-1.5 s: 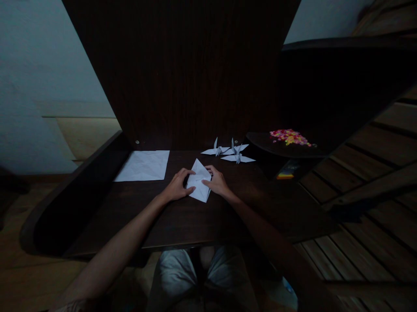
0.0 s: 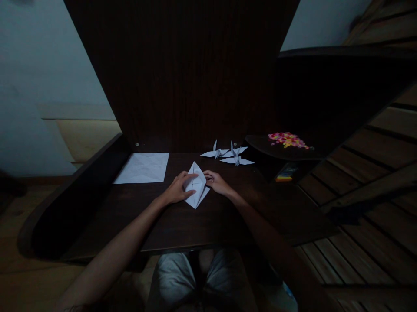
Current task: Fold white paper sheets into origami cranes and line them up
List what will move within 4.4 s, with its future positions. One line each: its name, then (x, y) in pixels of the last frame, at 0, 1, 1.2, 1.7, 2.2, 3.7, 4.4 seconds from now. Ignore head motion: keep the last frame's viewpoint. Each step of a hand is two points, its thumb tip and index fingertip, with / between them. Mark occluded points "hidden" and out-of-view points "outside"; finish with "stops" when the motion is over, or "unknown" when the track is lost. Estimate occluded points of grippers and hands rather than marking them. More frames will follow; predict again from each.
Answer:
left hand: (195, 192)/(198, 176) (195, 193)/(193, 175) (193, 190)/(195, 178) (195, 191)/(196, 179) (195, 191)/(195, 185) (189, 180)/(189, 171) (188, 197)/(193, 179)
right hand: (203, 183)/(200, 177) (199, 182)/(197, 176) (199, 183)/(197, 174) (202, 185)/(198, 181) (201, 186)/(197, 185) (202, 179)/(202, 171) (204, 195)/(197, 181)

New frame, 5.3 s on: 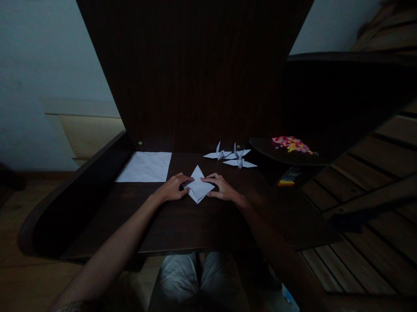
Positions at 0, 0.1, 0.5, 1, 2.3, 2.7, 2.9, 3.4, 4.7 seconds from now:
left hand: (190, 189)/(195, 180) (190, 189)/(196, 180) (190, 188)/(196, 178) (192, 186)/(196, 177) (196, 190)/(200, 186) (195, 191)/(199, 185) (194, 190)/(199, 183) (192, 192)/(200, 175) (198, 183)/(193, 180)
right hand: (206, 195)/(201, 180) (206, 193)/(201, 180) (205, 194)/(201, 180) (204, 183)/(205, 179) (201, 173)/(201, 174) (204, 177)/(204, 175) (207, 176)/(204, 177) (211, 188)/(203, 177) (204, 185)/(201, 186)

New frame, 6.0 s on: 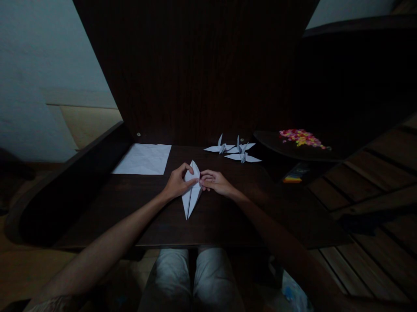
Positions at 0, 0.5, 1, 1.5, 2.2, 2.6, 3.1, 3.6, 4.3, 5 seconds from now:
partly folded white origami paper: (192, 188) (192, 191) (195, 187) (196, 187) (199, 185) stops
left hand: (197, 179)/(192, 174) (198, 176)/(195, 172) (197, 178)/(196, 172) (196, 188)/(199, 178) (196, 182)/(200, 182) (196, 183)/(198, 173) (195, 183)/(198, 176) (193, 184)/(199, 184) (198, 194)/(198, 187) (197, 192)/(200, 188)
right hand: (199, 183)/(199, 177) (198, 184)/(199, 180) (199, 188)/(199, 171) (200, 186)/(199, 186) (200, 185)/(200, 183) (200, 183)/(197, 177) (201, 183)/(196, 175) (202, 185)/(198, 185) (202, 194)/(201, 190) (205, 191)/(199, 186)

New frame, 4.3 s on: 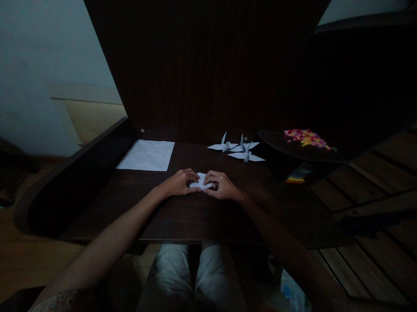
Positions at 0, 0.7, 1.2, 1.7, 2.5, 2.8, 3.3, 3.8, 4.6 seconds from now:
partly folded white origami paper: (203, 182) (203, 182) (203, 182) (203, 182) (204, 170) (204, 172) (207, 177) (208, 181) (202, 175)
left hand: (201, 191)/(201, 185) (200, 189)/(203, 185) (201, 191)/(205, 184) (201, 194)/(205, 179) (198, 171)/(199, 170) (202, 174)/(204, 171) (202, 169)/(205, 177) (207, 181)/(206, 182) (205, 175)/(204, 175)
right hand: (205, 191)/(204, 187) (208, 188)/(202, 184) (208, 189)/(202, 181) (209, 181)/(202, 179) (225, 162)/(226, 151) (207, 172)/(208, 174) (208, 175)/(208, 175) stops

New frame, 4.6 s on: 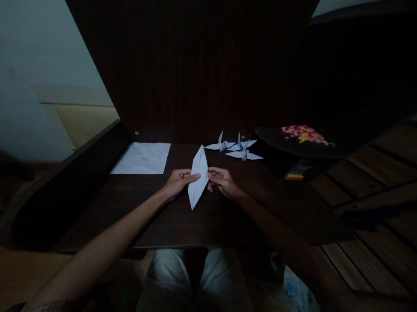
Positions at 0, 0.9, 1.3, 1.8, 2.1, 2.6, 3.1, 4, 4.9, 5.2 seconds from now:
left hand: (201, 176)/(201, 176) (202, 177)/(204, 178) (201, 174)/(203, 178) (202, 176)/(202, 180) (201, 174)/(202, 181) (202, 175)/(201, 185) (200, 172)/(200, 182) (199, 170)/(200, 173) stops

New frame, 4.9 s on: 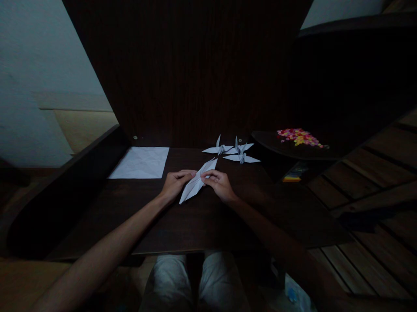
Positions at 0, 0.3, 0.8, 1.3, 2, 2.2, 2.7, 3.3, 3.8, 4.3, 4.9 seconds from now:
partly folded white origami paper: (197, 181) (198, 182) (201, 183) (201, 182) (199, 181) (198, 182) (198, 182) (196, 183) (198, 184) (198, 191) (196, 196)
left hand: (196, 174)/(197, 173) (197, 178)/(197, 174) (199, 180)/(201, 180) (200, 181)/(200, 179) (197, 178)/(197, 176) (199, 178)/(197, 177) (199, 179)/(197, 176) (198, 178)/(191, 177) (199, 177)/(195, 170) (199, 180)/(197, 180) (205, 194)/(205, 188)
right hand: (201, 179)/(202, 177) (202, 179)/(203, 177) (200, 180)/(204, 180) (202, 177)/(206, 175) (202, 180)/(206, 178) (202, 181)/(204, 179) (201, 180)/(208, 181) (200, 179)/(209, 171) (201, 177)/(205, 176) (201, 177)/(203, 180) (204, 176)/(205, 180)

